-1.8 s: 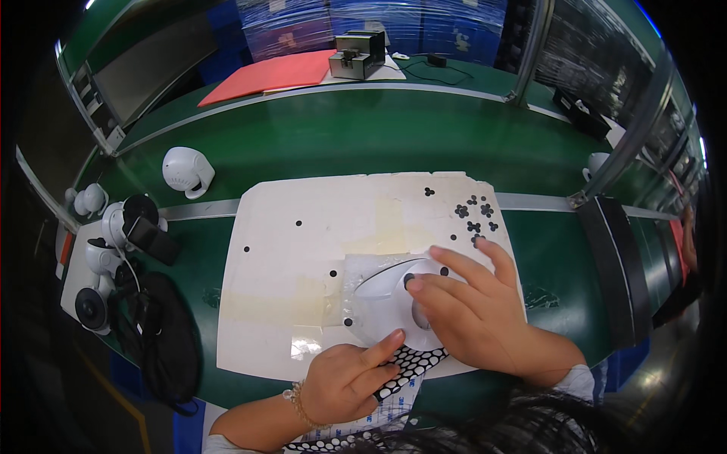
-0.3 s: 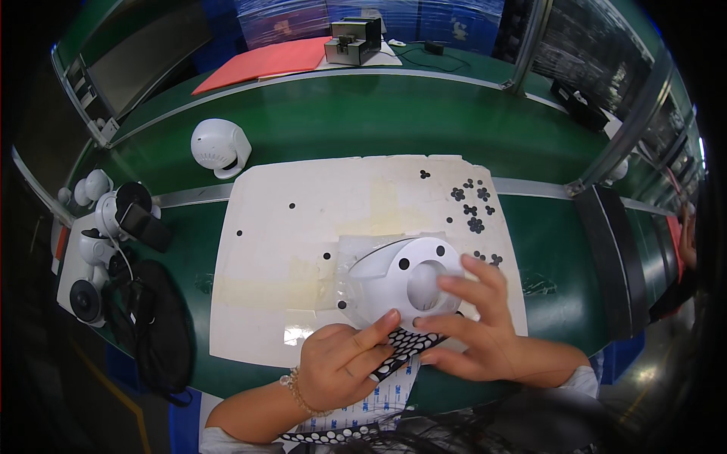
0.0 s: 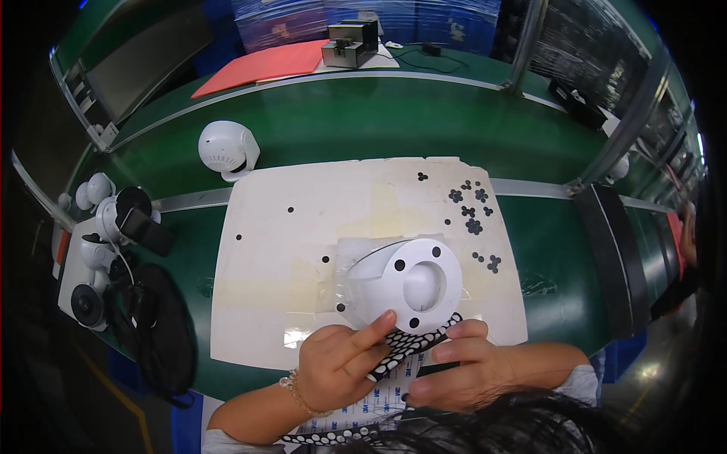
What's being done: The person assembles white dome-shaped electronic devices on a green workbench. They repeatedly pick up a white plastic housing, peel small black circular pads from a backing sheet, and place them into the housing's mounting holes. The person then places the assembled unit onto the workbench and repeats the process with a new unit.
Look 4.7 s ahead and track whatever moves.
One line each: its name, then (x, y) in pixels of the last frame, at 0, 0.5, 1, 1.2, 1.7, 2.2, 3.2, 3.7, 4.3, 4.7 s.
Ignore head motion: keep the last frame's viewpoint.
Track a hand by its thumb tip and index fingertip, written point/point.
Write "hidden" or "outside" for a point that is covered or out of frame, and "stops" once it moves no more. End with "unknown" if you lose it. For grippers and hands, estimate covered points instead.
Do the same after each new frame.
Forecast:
white dome camera: (403, 284) (406, 285) (407, 284) (411, 283) (449, 117) (580, 138) stops
white dome camera: (227, 149) (227, 149) (227, 149) (227, 149) (227, 149) (282, 135) (401, 281) stops
black pad backing sheet: (411, 344) (408, 346) (407, 345) (409, 345) (414, 359) (411, 362) (396, 357) (395, 355) (382, 360) (383, 356)
left hand: (373, 362)/(380, 350) (376, 362)/(376, 352) (375, 361)/(374, 350) (376, 359)/(378, 349) (370, 373)/(389, 362) (375, 381)/(395, 361) (364, 361)/(354, 343) (368, 367)/(359, 355) (374, 370)/(373, 357) (377, 366)/(376, 355)
right hand: (419, 380)/(414, 381) (453, 308)/(451, 302) (462, 320)/(460, 299) (455, 308)/(443, 280) (457, 157)/(455, 150) (309, 187)/(315, 171) (455, 300)/(468, 263) (418, 363)/(412, 329) (419, 363)/(419, 344) (423, 365)/(407, 359)

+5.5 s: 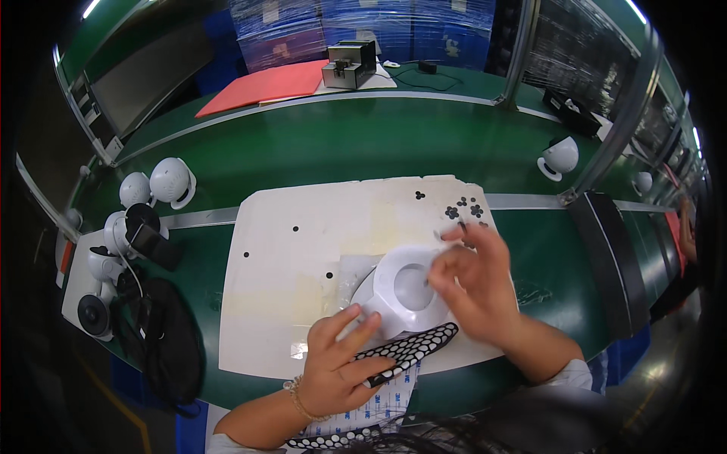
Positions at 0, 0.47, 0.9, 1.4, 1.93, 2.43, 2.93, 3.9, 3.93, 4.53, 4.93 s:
white dome camera: (398, 291) (399, 297) (394, 293) (387, 301) (398, 296) (402, 294) (401, 294) (417, 289) (411, 293) (449, 175) (461, 143)
left hand: (379, 370)/(389, 360) (371, 376)/(390, 372) (371, 375)/(389, 370) (380, 374)/(392, 370) (377, 373)/(390, 369) (389, 375)/(389, 365) (382, 368)/(393, 361) (373, 372)/(391, 363) (373, 371)/(391, 363) (378, 380)/(396, 366) (383, 384)/(401, 371)
right hand: (440, 291)/(447, 242) (426, 264)/(425, 198) (423, 279)/(432, 226) (402, 295)/(392, 244) (432, 335)/(430, 329) (432, 336)/(427, 330) (405, 388)/(398, 378) (463, 302)/(457, 285) (466, 300)/(459, 282) (483, 183)/(477, 174) (423, 178)/(429, 175)

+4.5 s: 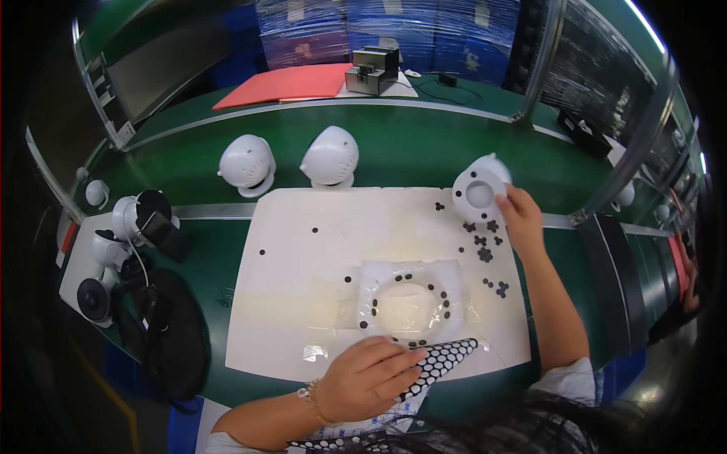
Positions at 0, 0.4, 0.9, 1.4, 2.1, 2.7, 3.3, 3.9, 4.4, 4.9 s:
white dome camera: (482, 190) (580, 191) stops
white dome camera: (329, 158) (329, 158) (395, 150) (417, 305) stops
black pad backing sheet: (437, 362) (433, 362) (428, 360) (421, 366) (406, 366) (386, 368) (398, 371) (415, 364) stops
left hand: (397, 384)/(417, 371) (402, 388)/(422, 375) (399, 391)/(421, 381) (383, 386)/(407, 375) (380, 375)/(370, 365) (389, 376)/(375, 370) (397, 376)/(381, 375) (396, 379)/(389, 368) stops
right hand: (503, 199)/(498, 190) (444, 190)/(450, 187) (393, 162)/(399, 147) (462, 288)/(453, 286) (430, 374)/(438, 348) (420, 385)/(414, 372) (418, 394)/(407, 386) (468, 294)/(493, 232) (467, 303)/(489, 244) (472, 297)/(489, 268)

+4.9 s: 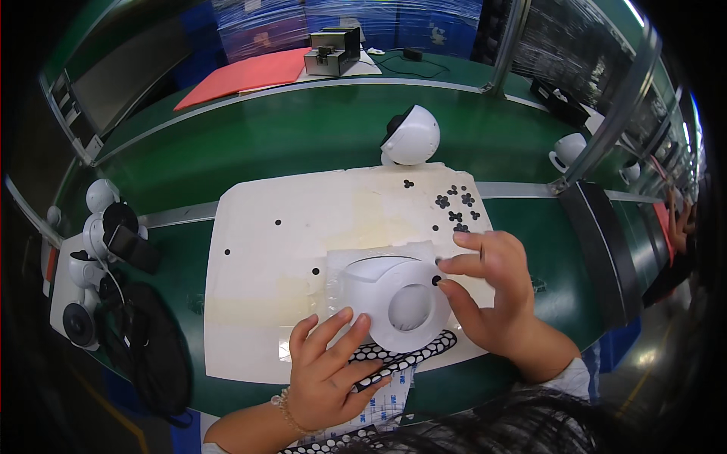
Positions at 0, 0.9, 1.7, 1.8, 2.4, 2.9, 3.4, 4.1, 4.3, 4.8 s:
white dome camera: (393, 301) (384, 304) (381, 303) (379, 303) (387, 303) (393, 301) (403, 224) (470, 121) stops
white dome camera: (410, 136) (410, 136) (410, 136) (410, 136) (410, 136) (410, 136) (410, 136) (539, 148) (539, 165) (397, 294)
left hand: (381, 378)/(372, 368) (376, 380)/(374, 366) (381, 370)/(368, 364) (380, 370)/(367, 364) (382, 366)/(366, 362) (381, 363)/(366, 363) (373, 376)/(371, 361) (367, 373)/(359, 354) (377, 372)/(364, 350) (378, 376)/(358, 353)
right hand: (453, 281)/(469, 250) (420, 321)/(413, 310) (411, 347)/(401, 331) (408, 355)/(399, 334) (439, 331)/(439, 326) (439, 340)/(439, 326) (450, 202)/(440, 201) (518, 170)/(526, 162) (538, 166)/(545, 158) (422, 267)/(418, 246)

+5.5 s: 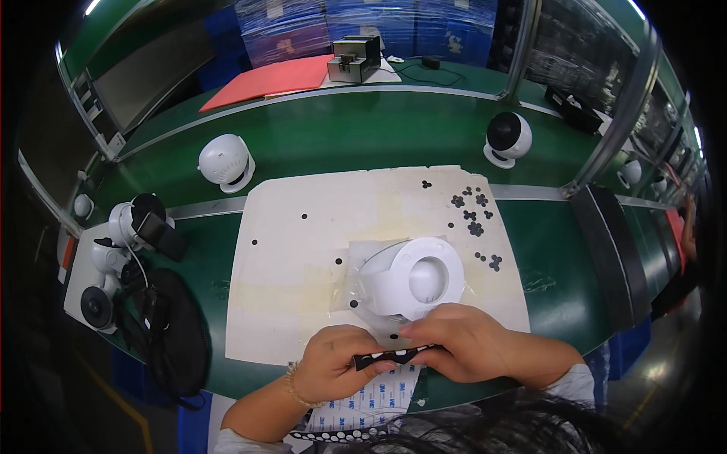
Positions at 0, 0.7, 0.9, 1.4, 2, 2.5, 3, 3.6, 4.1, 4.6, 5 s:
black pad backing sheet: (393, 356) (389, 349) (388, 347) (390, 343) (391, 348) (415, 342) (424, 338) (424, 341) (417, 342) stops
left hand: (392, 368)/(385, 357) (382, 356)/(380, 350) (381, 348)/(378, 344) (379, 345)/(373, 348) (393, 355)/(382, 355) (395, 353)/(389, 341) (392, 359)/(392, 346) (392, 362)/(397, 349) (397, 357)/(395, 345) stops
right hand: (415, 361)/(400, 330) (416, 353)/(411, 335) (427, 356)/(417, 349) (423, 353)/(422, 346) (423, 361)/(408, 350) (437, 322)/(426, 295) (451, 257)/(456, 196) (417, 269)/(420, 211) (430, 293)/(418, 271) (428, 321)/(428, 317) (428, 320)/(426, 316)

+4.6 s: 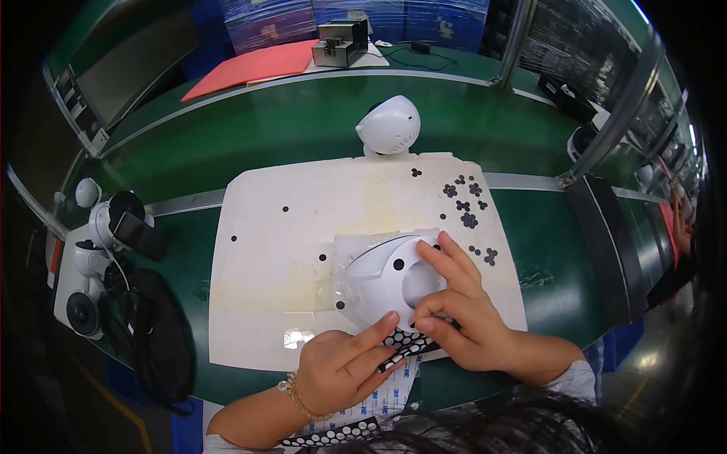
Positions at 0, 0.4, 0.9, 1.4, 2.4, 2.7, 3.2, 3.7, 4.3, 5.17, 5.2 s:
white dome camera: (395, 284) (395, 283) (404, 282) (406, 286) (413, 283) (417, 282) (412, 281) (464, 111) (495, 113) stops
white dome camera: (389, 126) (389, 126) (389, 126) (389, 126) (389, 126) (389, 126) (389, 126) (389, 126) (540, 138) (405, 281) (405, 281)
black pad backing sheet: (407, 345) (406, 345) (396, 347) (399, 353) (417, 349) (417, 348) (418, 346) (417, 349) (417, 351) (392, 348) (391, 348)
left hand: (387, 363)/(386, 354) (388, 362)/(384, 353) (395, 363)/(390, 345) (399, 377)/(392, 356) (391, 374)/(384, 367) (393, 375)/(385, 365) (393, 372)/(388, 362) (388, 385)/(389, 366) (393, 393)/(393, 369) (391, 377)/(382, 367) (390, 375)/(382, 367)
right hand: (421, 325)/(421, 320) (421, 324)/(420, 320) (420, 364)/(417, 339) (419, 368)/(411, 349) (451, 312)/(450, 304) (450, 310)/(449, 304) (454, 312)/(457, 283) (444, 150)/(441, 140) (517, 163)/(518, 153) (410, 369)/(408, 351) (403, 377)/(401, 364)

